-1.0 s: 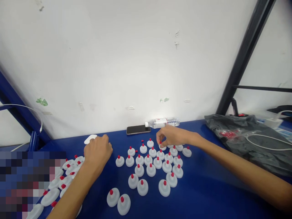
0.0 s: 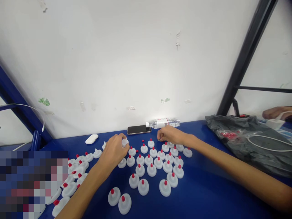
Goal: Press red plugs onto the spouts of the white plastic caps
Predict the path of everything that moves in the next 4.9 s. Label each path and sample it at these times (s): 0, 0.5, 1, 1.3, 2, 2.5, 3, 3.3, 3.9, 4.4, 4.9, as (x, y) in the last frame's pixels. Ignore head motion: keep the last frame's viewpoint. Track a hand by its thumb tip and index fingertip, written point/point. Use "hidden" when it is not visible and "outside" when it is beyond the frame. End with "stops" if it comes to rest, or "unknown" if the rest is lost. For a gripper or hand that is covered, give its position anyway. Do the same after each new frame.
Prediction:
white plastic cap: (125, 143) (134, 141) (138, 143) (139, 143) (141, 145) (143, 148) (143, 143) (136, 138) (120, 143) (118, 154) (125, 153)
white plastic cap: (104, 146) (104, 146) (104, 146) (104, 146) (104, 146) (104, 146) (104, 146) (104, 146) (104, 146) (112, 144) (119, 143)
small red plug: hidden (151, 135) (145, 143) (145, 141) (145, 144) hidden hidden hidden hidden (116, 150) (123, 149)
left hand: (129, 142)/(125, 140) (138, 142)/(137, 137) (141, 145)/(143, 138) (143, 144)/(145, 138) (149, 146)/(150, 144) (153, 155)/(152, 145) (150, 145)/(151, 142) (143, 137)/(141, 134) (126, 143)/(122, 142) (114, 143)/(109, 139) (124, 148)/(120, 144)
right hand: (160, 141)/(159, 142) (151, 137)/(149, 134) (143, 149)/(143, 145) (144, 146)/(142, 142) (144, 146)/(144, 146) (145, 147)/(140, 146) (144, 147)/(138, 141) (143, 147)/(138, 135) (147, 143)/(141, 142) (146, 144)/(141, 145) (147, 144)/(148, 150)

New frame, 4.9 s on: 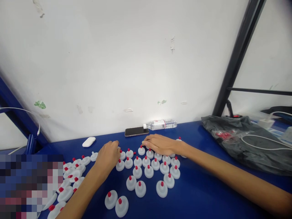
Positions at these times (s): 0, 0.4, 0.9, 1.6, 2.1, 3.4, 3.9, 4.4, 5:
white plastic cap: (116, 145) (121, 144) (129, 141) (135, 145) (136, 141) (147, 142) hidden hidden hidden
white plastic cap: (94, 157) (94, 157) (94, 157) (94, 157) (94, 157) hidden hidden hidden (127, 140)
left hand: (121, 150)/(118, 146) (124, 145)/(121, 138) (132, 143)/(132, 136) (140, 147)/(139, 140) (142, 145)/(141, 136) (115, 150)/(110, 149) (109, 152)/(103, 151) (120, 153)/(116, 150) (130, 141)/(129, 134)
right hand: (144, 145)/(146, 151) (144, 146)/(152, 153) (150, 148)/(151, 152) (140, 140)/(138, 141) (140, 140)/(137, 140) (146, 140)/(146, 142) (139, 152)/(140, 158) (140, 155)/(139, 160) (144, 155)/(147, 161)

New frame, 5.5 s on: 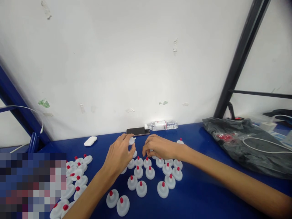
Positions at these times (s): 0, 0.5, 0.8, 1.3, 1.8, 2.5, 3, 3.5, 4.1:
white plastic cap: (132, 141) (133, 143) (136, 146) (136, 144) (146, 150) hidden hidden hidden (147, 151)
left hand: (134, 143)/(133, 136) (137, 144)/(135, 139) (139, 146)/(139, 143) (141, 143)/(142, 137) (155, 152)/(152, 154) (147, 142)/(152, 151) (147, 142)/(153, 151) (147, 142)/(153, 152) (149, 141)/(153, 149)
right hand: (149, 154)/(146, 158) (141, 139)/(136, 132) (140, 142)/(137, 133) (139, 143)/(137, 134) (136, 143)/(132, 145) (141, 146)/(132, 143) (138, 146)/(130, 143) (138, 144)/(129, 143) (142, 143)/(133, 144)

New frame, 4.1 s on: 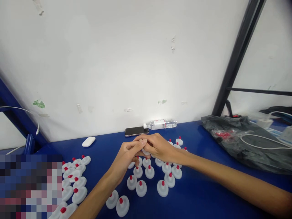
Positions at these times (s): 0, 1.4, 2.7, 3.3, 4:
white plastic cap: (146, 150) (146, 126) hidden hidden hidden
white cap with red plug: (112, 199) (112, 199) (129, 196) (139, 202) (139, 202)
white cap with red plug: (122, 206) (122, 206) (138, 212) (150, 212) (150, 212)
white cap with red plug: (132, 182) (132, 182) (133, 181) (141, 186) (141, 186)
white cap with red plug: (177, 173) (177, 173) (171, 176) (170, 178) (169, 179)
left hand: (148, 141)/(152, 148) (133, 139)/(133, 141) (120, 205)/(112, 169) (78, 174)/(74, 158) (103, 166)/(101, 152)
right hand: (140, 142)/(132, 144) (149, 129)/(147, 129) (158, 160)/(152, 148) (166, 147)/(158, 142) (165, 148)/(157, 143)

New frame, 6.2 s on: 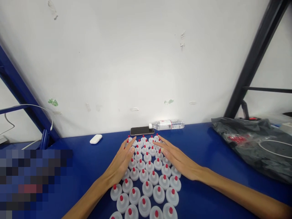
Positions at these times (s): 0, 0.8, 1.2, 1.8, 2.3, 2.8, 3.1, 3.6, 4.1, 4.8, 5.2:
right hand: (162, 151)/(154, 141) (165, 148)/(154, 140) (168, 144)/(155, 140) (171, 138)/(166, 146) (172, 141)/(169, 142) (170, 141)/(167, 142) (176, 137)/(164, 133) (173, 140)/(161, 135) (169, 145)/(158, 139) (166, 148)/(156, 143) (166, 149)/(156, 143)

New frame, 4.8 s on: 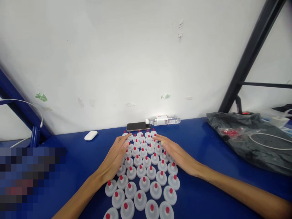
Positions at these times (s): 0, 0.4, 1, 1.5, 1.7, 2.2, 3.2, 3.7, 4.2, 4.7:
left hand: (126, 142)/(132, 134) (124, 140)/(129, 131) (121, 137)/(124, 129) (122, 134)/(126, 127) (120, 134)/(123, 128) (122, 137)/(125, 128) (117, 133)/(120, 131) (116, 133)/(121, 135) stops
right hand: (162, 143)/(152, 138) (162, 144)/(152, 138) (163, 140)/(155, 133) (162, 142)/(154, 133) (163, 142)/(154, 134) (164, 142)/(154, 135) (167, 138)/(157, 134) stops

